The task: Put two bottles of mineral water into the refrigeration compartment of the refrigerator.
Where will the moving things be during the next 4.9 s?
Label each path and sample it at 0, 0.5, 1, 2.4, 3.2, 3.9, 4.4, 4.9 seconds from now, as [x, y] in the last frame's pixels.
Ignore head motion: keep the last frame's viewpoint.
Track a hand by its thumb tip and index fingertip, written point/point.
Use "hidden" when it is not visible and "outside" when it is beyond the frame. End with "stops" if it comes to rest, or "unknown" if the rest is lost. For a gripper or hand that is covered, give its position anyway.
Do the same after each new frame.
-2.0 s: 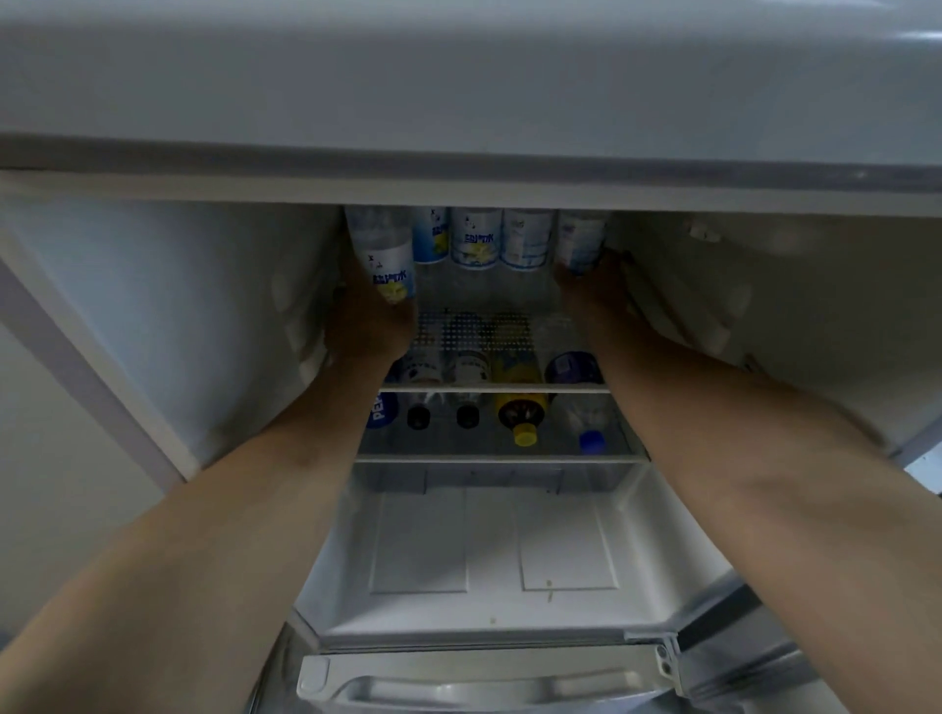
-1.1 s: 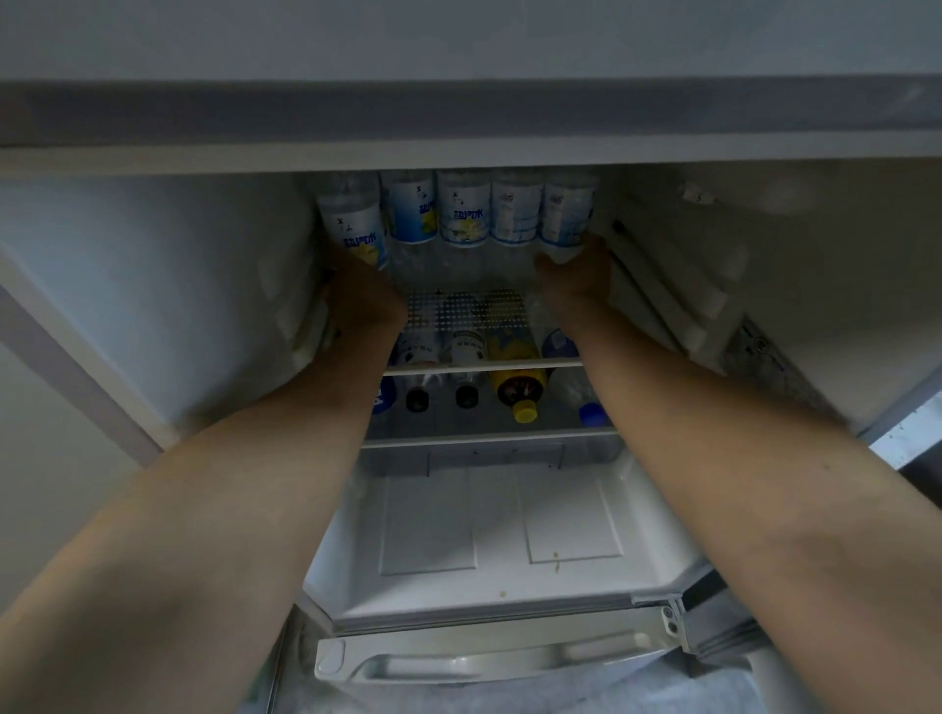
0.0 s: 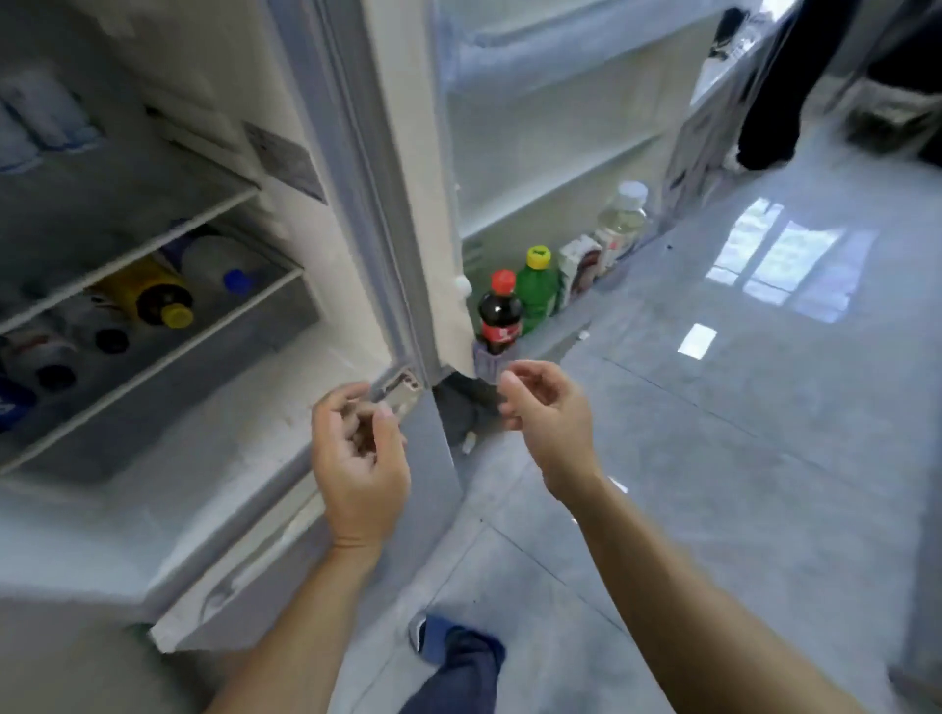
left hand: [379, 407]/[369, 389] [522, 588]/[519, 568] [500, 556]/[493, 556] [680, 332]/[683, 337] [685, 290]/[684, 295] [596, 157]/[591, 150] [490, 62]/[466, 63] [455, 73]/[436, 62]
right hand: [504, 378]/[504, 376] [766, 620]/[764, 623] outside [872, 329]/[872, 339] [756, 230]/[762, 237] [601, 124]/[597, 122] [490, 33]/[473, 21] [471, 60]/[460, 52]

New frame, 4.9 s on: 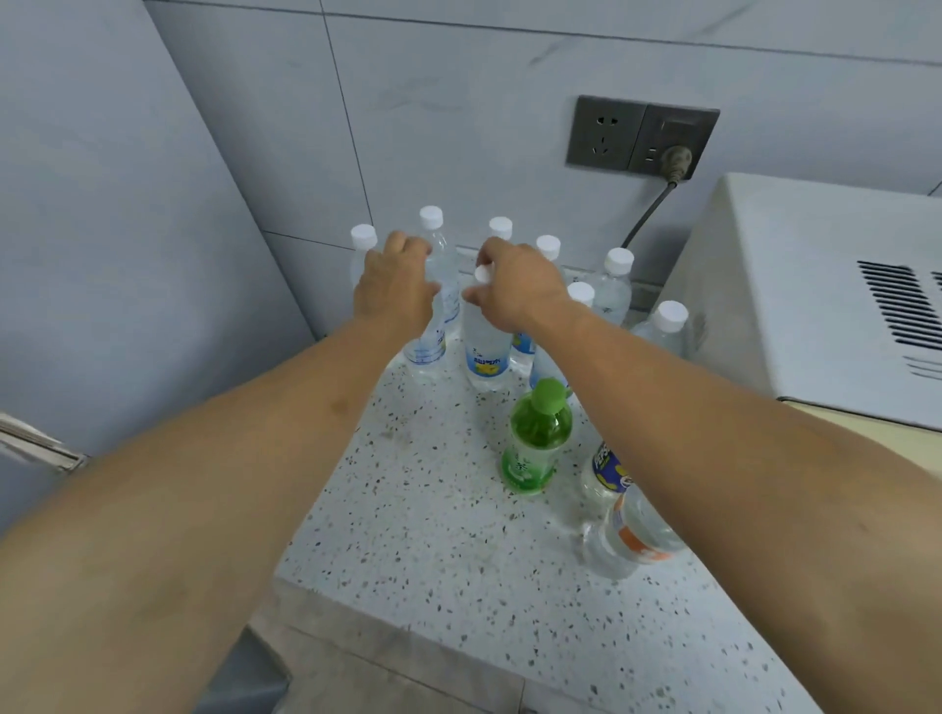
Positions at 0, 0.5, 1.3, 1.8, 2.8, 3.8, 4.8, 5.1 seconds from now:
clear water bottle with white cap: [425, 317] [402, 389] [373, 450] [372, 529] outside outside outside outside
clear water bottle with white cap: [486, 333] [468, 397] [458, 467] [496, 558] outside outside outside outside
left hand: [433, 283]/[423, 251] [385, 369]/[382, 332] [394, 500]/[346, 454] [357, 595]/[355, 552] outside outside outside outside
right hand: [467, 288]/[484, 265] [445, 368]/[465, 355] [412, 534]/[455, 476] [463, 592]/[472, 563] outside outside outside outside

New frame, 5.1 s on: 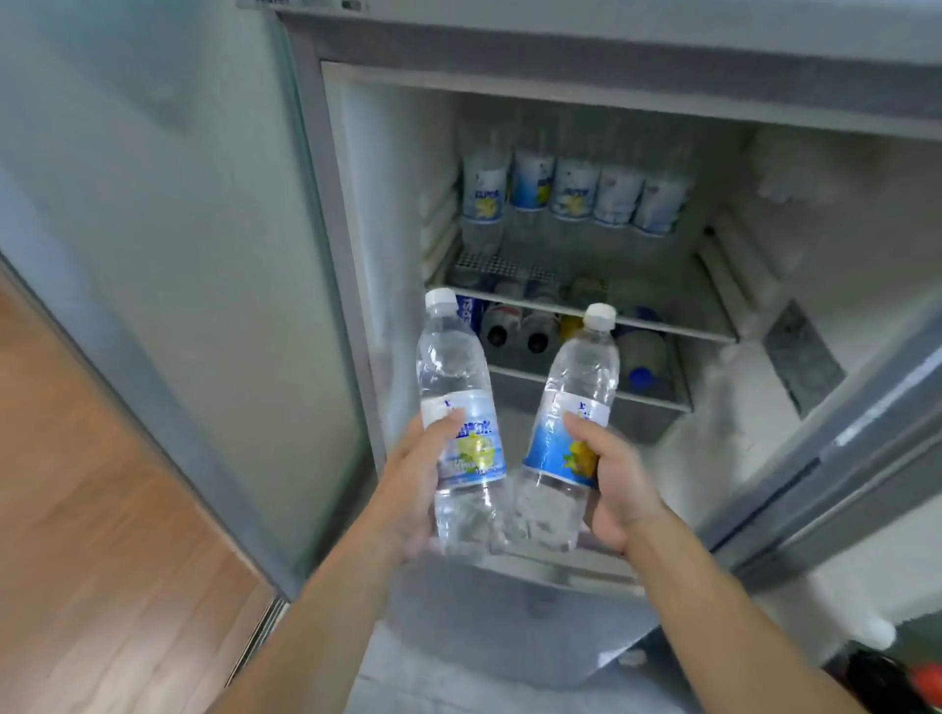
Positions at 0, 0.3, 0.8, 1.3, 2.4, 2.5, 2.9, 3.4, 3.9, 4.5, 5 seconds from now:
clear water bottle with white cap: [461, 427] [503, 253] [533, 206] [536, 200] [525, 199] [525, 199] [525, 199] hidden hidden hidden hidden
clear water bottle with white cap: [568, 430] [618, 271] [601, 214] [583, 209] [570, 205] [570, 205] [570, 205] hidden hidden hidden hidden
left hand: [470, 419]/[475, 418] [523, 272]/[504, 250] [553, 210]/[511, 172] [557, 218]/[513, 172] [483, 334]/[480, 313] [480, 368]/[476, 348] [520, 472]/[519, 451] outside outside outside outside
right hand: [557, 427]/[538, 425] [590, 277]/[602, 270] [584, 202]/[621, 187] [560, 235]/[590, 223] [562, 298]/[557, 310] [560, 337]/[552, 349] [611, 505]/[605, 520] outside outside outside unknown

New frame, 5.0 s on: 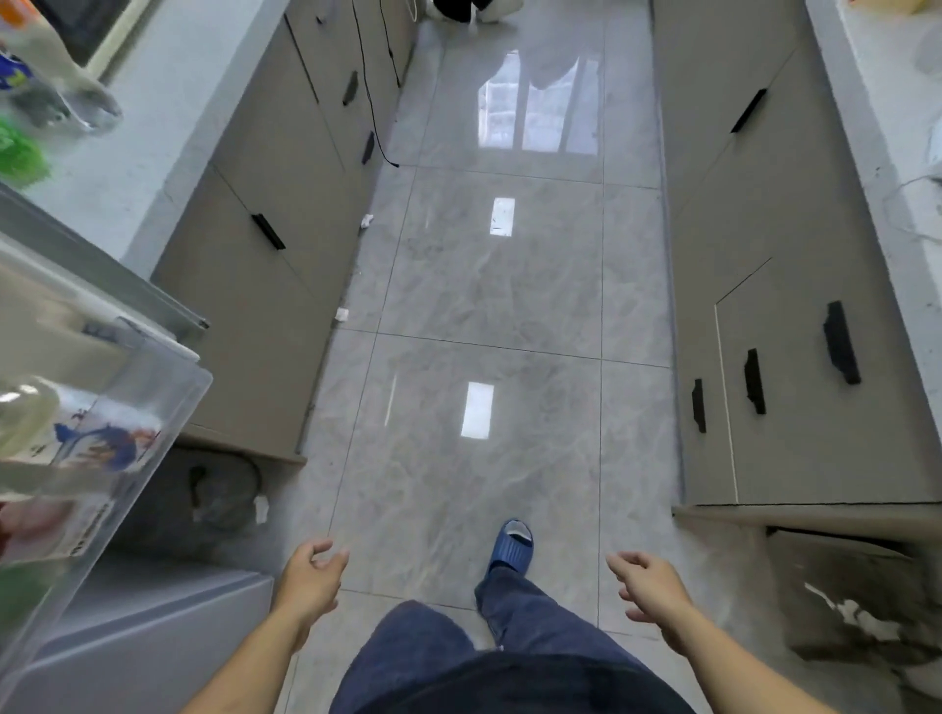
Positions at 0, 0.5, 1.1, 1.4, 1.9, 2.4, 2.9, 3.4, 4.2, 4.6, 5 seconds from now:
left hand: [344, 554]/[333, 547] [365, 504]/[359, 509] [348, 271]/[348, 276] [326, 267]/[327, 271] [295, 283]/[294, 288] [7, 128]/outside outside outside outside outside outside
right hand: [611, 558]/[615, 561] [569, 355]/[573, 366] [547, 252]/[553, 262] [502, 213]/[512, 222] [329, 145]/[333, 153] [34, 55]/[27, 57] outside outside outside outside outside

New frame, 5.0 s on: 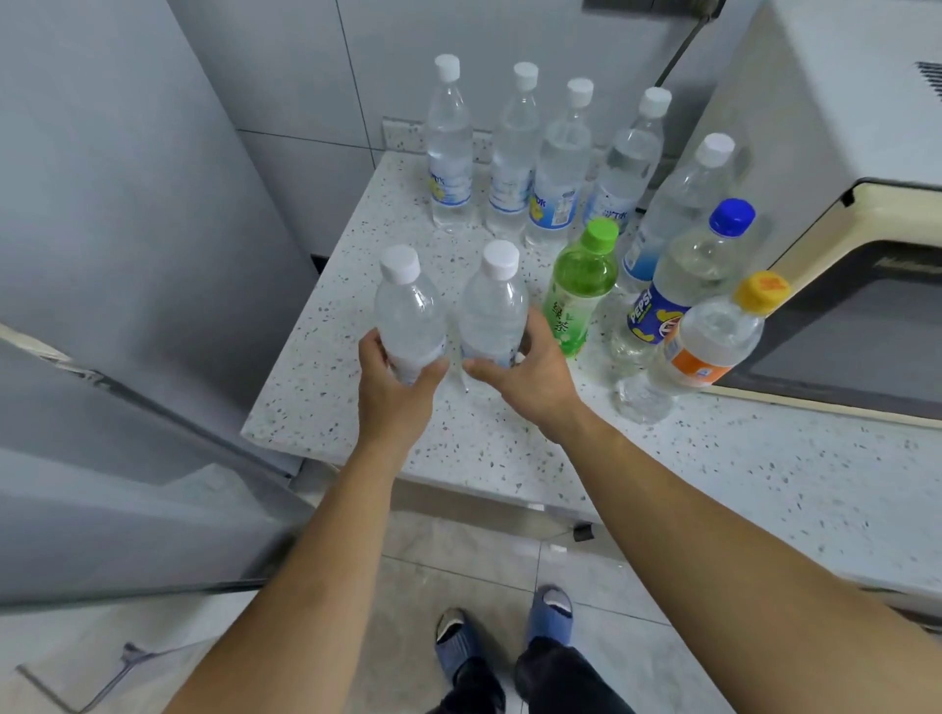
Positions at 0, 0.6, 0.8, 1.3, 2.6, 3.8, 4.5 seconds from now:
clear water bottle with white cap: [409, 321] [432, 470] [435, 607] outside outside outside outside
clear water bottle with white cap: [492, 315] [553, 465] [550, 580] outside outside outside outside
left hand: [447, 359]/[399, 329] [423, 488]/[445, 476] [454, 663]/[462, 599] outside outside outside outside
right hand: [466, 365]/[499, 316] [555, 457]/[522, 438] [554, 587]/[498, 559] outside outside outside outside

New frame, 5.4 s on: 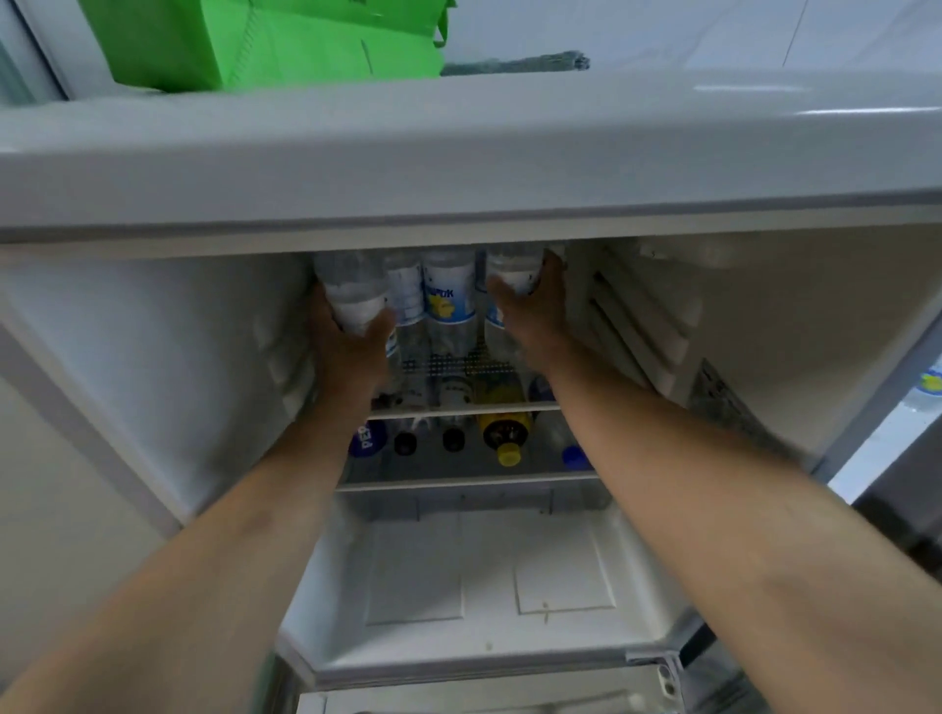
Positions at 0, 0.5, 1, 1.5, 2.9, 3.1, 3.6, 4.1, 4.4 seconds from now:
clear water bottle with white cap: [358, 299] [351, 302] [328, 305] [330, 309] hidden hidden hidden hidden hidden
left hand: [393, 311]/[344, 284] [390, 328]/[313, 284] [392, 347]/[310, 317] [416, 377]/[361, 342] outside outside outside outside outside
right hand: [488, 277]/[531, 251] [475, 304]/[529, 270] [486, 324]/[530, 295] [506, 355]/[520, 339] unknown

